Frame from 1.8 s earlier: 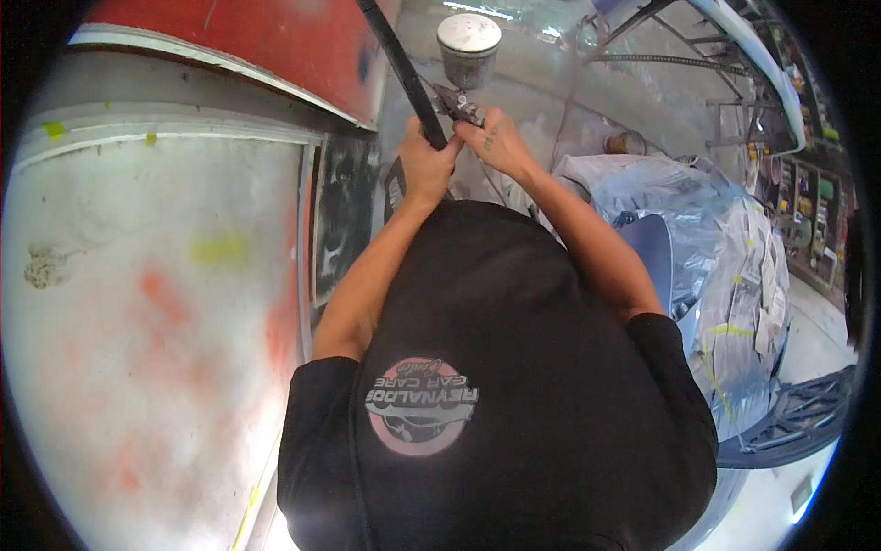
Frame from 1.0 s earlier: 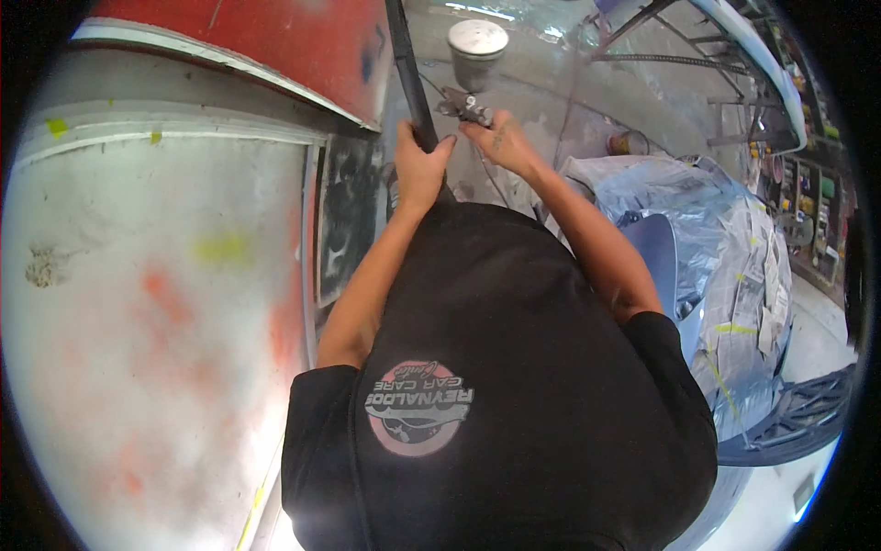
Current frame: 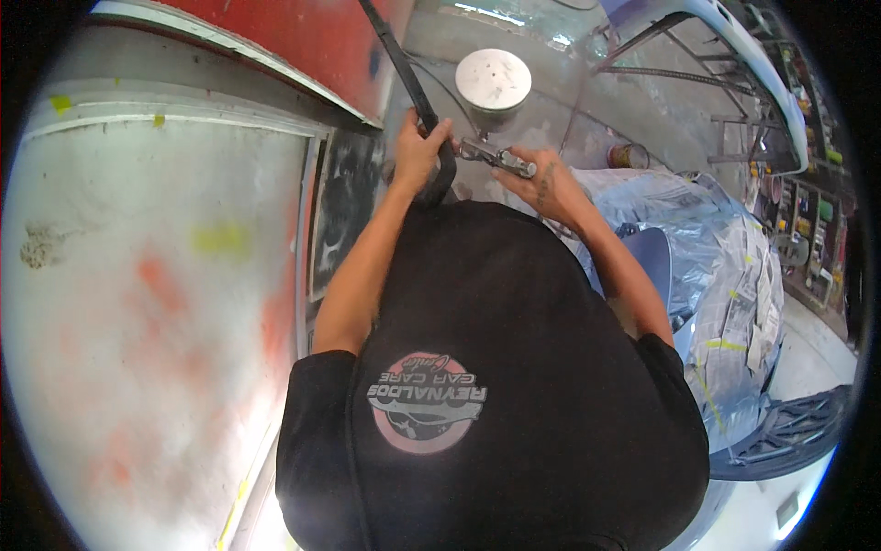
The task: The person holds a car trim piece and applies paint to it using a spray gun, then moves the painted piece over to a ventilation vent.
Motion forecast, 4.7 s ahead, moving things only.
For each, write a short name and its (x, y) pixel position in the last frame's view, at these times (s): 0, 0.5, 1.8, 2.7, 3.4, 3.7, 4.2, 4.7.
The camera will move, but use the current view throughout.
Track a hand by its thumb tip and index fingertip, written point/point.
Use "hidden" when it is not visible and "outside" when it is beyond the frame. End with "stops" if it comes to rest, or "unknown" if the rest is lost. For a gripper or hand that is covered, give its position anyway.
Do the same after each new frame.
metal spray gun with white-lidded cup: (489, 127) (485, 135) (471, 103) (456, 75) (459, 63) (458, 59) (460, 73) (446, 55)
long black wiper arm: (409, 80) (495, 51) (433, 32) outside outside outside (445, 23) (428, 17)
left hand: (452, 123)/(434, 112) (478, 180)/(470, 139) (464, 88)/(460, 61) (471, 59)/(477, 22) (444, 61)/(461, 41) (443, 66)/(460, 46) (439, 65)/(451, 55) (407, 37)/(418, 40)
right hand: (500, 176)/(504, 158) (502, 179)/(510, 169) (487, 159)/(494, 148) (445, 126)/(458, 127) (423, 118)/(437, 122) (425, 112)/(443, 109) (434, 119)/(449, 121) (419, 97)/(433, 96)

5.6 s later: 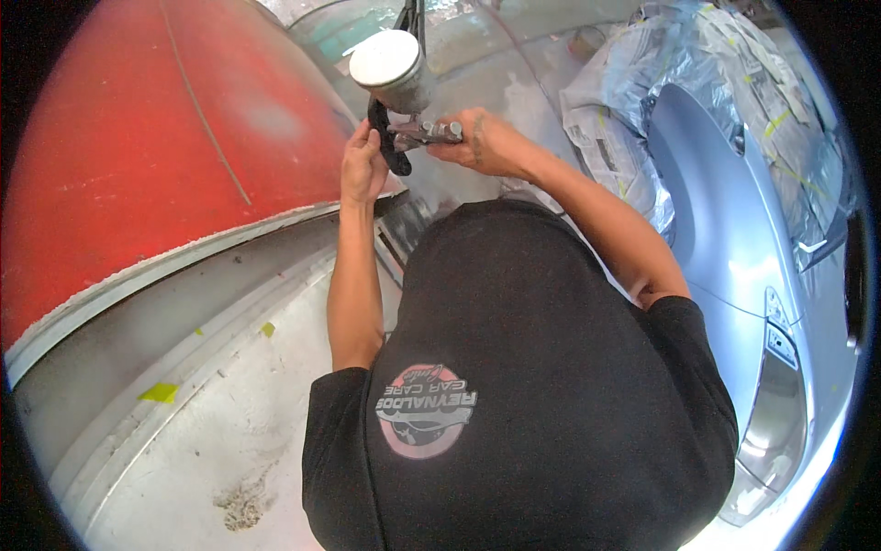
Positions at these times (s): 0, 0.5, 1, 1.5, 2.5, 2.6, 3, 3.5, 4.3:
metal spray gun with white-lidded cup: (410, 105) (404, 123) (399, 112) (396, 116) (413, 90) (424, 83) (429, 83) (442, 73) (461, 61)
long black wiper arm: (379, 110) (377, 45) (366, 113) (363, 119) (378, 133) (377, 134) (377, 136) (377, 142) (380, 151)
left hand: (378, 125)/(388, 108) (366, 123)/(375, 104) (362, 130)/(374, 117) (353, 132)/(368, 120) (364, 151)/(381, 151) (363, 153)/(380, 153) (364, 159)/(381, 155) (363, 168)/(381, 165) (377, 185)/(387, 175)
right hand: (436, 151)/(441, 137) (439, 167)/(441, 155) (424, 157)/(427, 142) (423, 163)/(423, 147) (424, 135)/(432, 127) (430, 127)/(440, 122) (434, 123)/(446, 125) (444, 116)/(460, 126) (462, 102)/(480, 113)

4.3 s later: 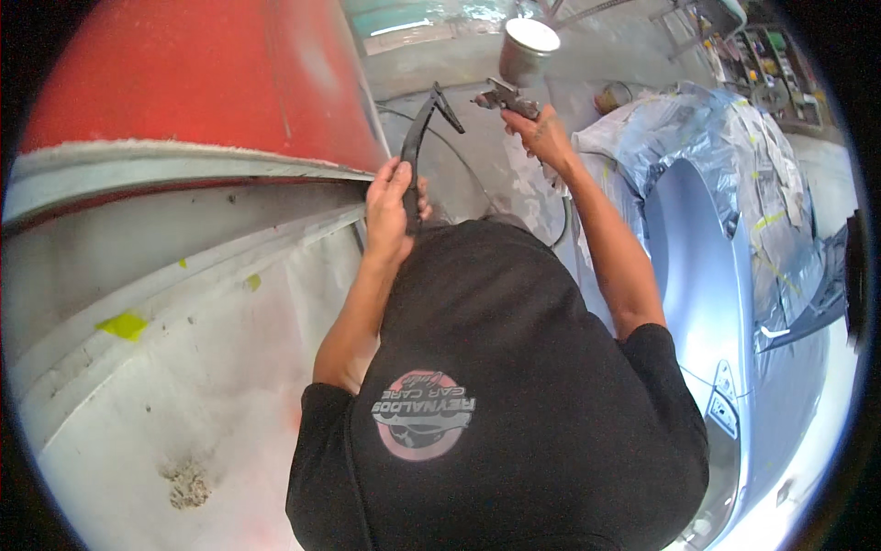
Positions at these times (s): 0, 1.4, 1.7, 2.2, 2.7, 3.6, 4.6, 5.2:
metal spray gun with white-lidded cup: (516, 77) (514, 82) (528, 74) (541, 68) (537, 68) (535, 89) (537, 92) (547, 105)
long black wiper arm: (416, 134) (438, 126) (438, 120) (478, 55) (414, 23) (472, 23) (536, 12) (518, 29)
left hand: (404, 165)/(412, 159) (402, 191)/(411, 174) (395, 188)/(407, 177) (455, 186)/(452, 161) (501, 129)/(475, 99) (494, 43)/(510, 71) (546, 37)/(563, 61) outside
right hand: (504, 115)/(514, 131) (503, 117)/(513, 133) (508, 104)/(521, 122) (520, 97)/(524, 118) (524, 102)/(525, 117) (540, 135)/(528, 137) (553, 140)/(532, 122) (563, 159)/(548, 149)

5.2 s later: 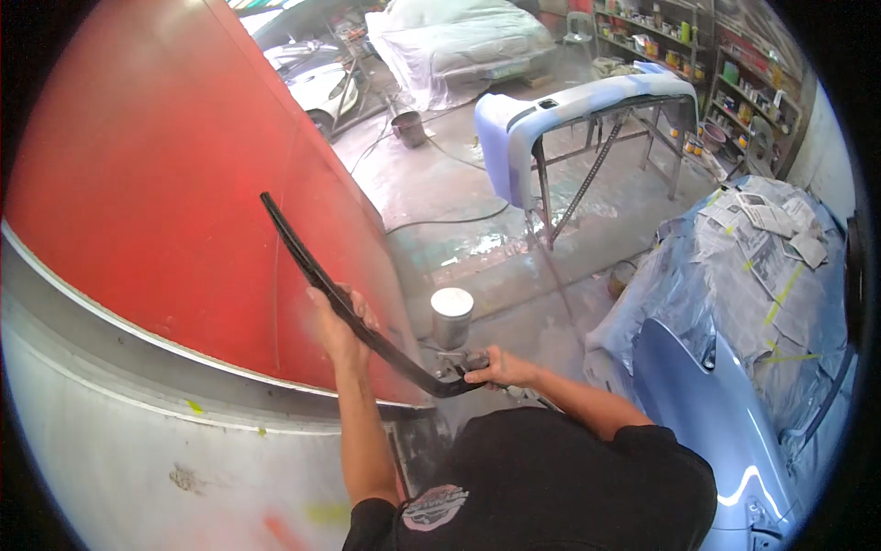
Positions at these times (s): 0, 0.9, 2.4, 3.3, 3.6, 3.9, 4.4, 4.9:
metal spray gun with white-lidded cup: (453, 340) (448, 343) (454, 407) (428, 517) (441, 522) (448, 518) (443, 517) (448, 536)
long black wiper arm: (351, 317) (340, 311) (432, 424) (454, 506) (462, 521) (480, 534) outside outside
left hand: (305, 291)/(346, 288) (291, 277)/(334, 282) (450, 437)/(450, 435) (470, 506)/(473, 510) (479, 516)/(483, 520) (492, 538)/(506, 538) outside outside
right hand: (466, 378)/(467, 372) (460, 386)/(462, 376) (482, 435)/(481, 429) (459, 515)/(462, 504) (469, 514)/(469, 504) (477, 511)/(475, 501) (474, 513)/(470, 507) (477, 532)/(472, 525)

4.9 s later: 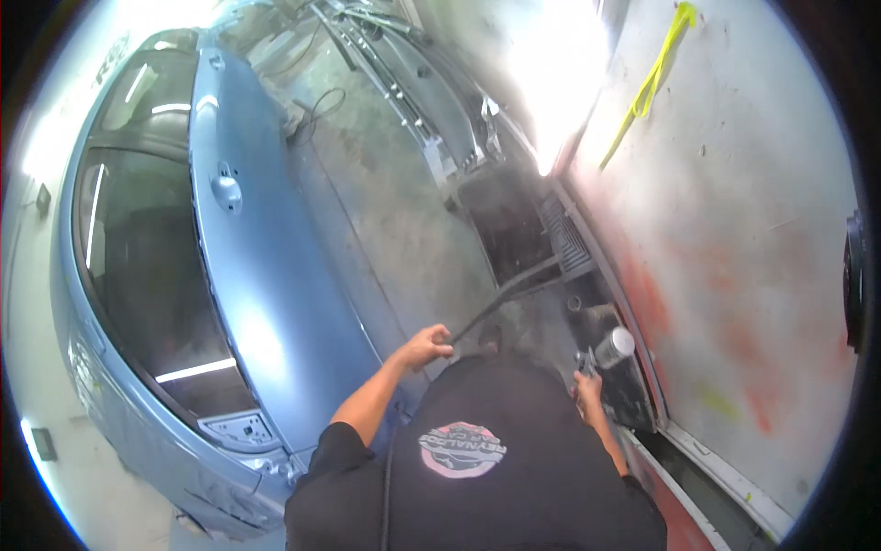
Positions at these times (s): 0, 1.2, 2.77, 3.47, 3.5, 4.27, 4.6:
metal spray gun with white-lidded cup: (602, 357) (556, 236) (521, 289) (528, 266) (526, 267) (507, 322) (498, 302)
long black wiper arm: (501, 298) (284, 107) outside outside outside outside outside
left hand: (451, 351)/(450, 339) (321, 154)/(324, 148) (319, 20)/(322, 15) (329, 20)/(334, 14) (328, 21)/(334, 15) (296, 70)/(297, 74) (312, 125)/(318, 130)
right hand: (575, 372)/(580, 373) (534, 264)/(545, 260) (504, 283)/(512, 290) (515, 250)/(522, 260) (515, 249)/(522, 260) (487, 303)/(495, 316) (476, 283)/(488, 304)

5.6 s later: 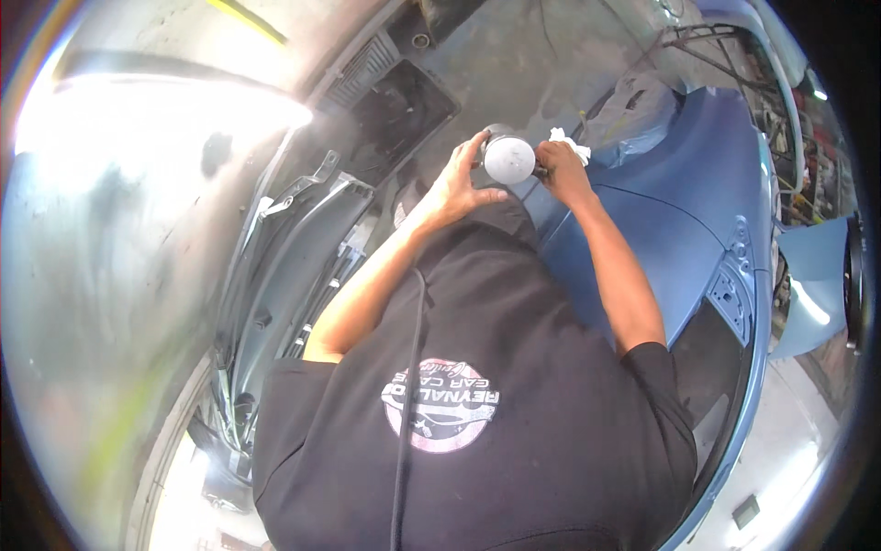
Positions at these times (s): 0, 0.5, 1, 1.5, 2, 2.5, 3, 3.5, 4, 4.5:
metal spray gun with white-lidded cup: (515, 161) (496, 128) (527, 125) (536, 127) (548, 65) outside outside outside outside outside
small black plastic trim cover: hidden hidden hidden hidden (453, 63) outside outside outside outside outside
left hand: (504, 199)/(485, 132) (507, 111)/(485, 84) (409, 82)/(394, 76) (368, 114)/(359, 110) (439, 73)/(439, 77) (535, 2)/(522, 4) outside outside outside outside
right hand: (541, 169)/(535, 157) (534, 148)/(513, 123) (538, 139)/(531, 118) (541, 142)/(538, 131) (556, 89)/(550, 73) (594, 17)/(589, 15) outside outside outside outside

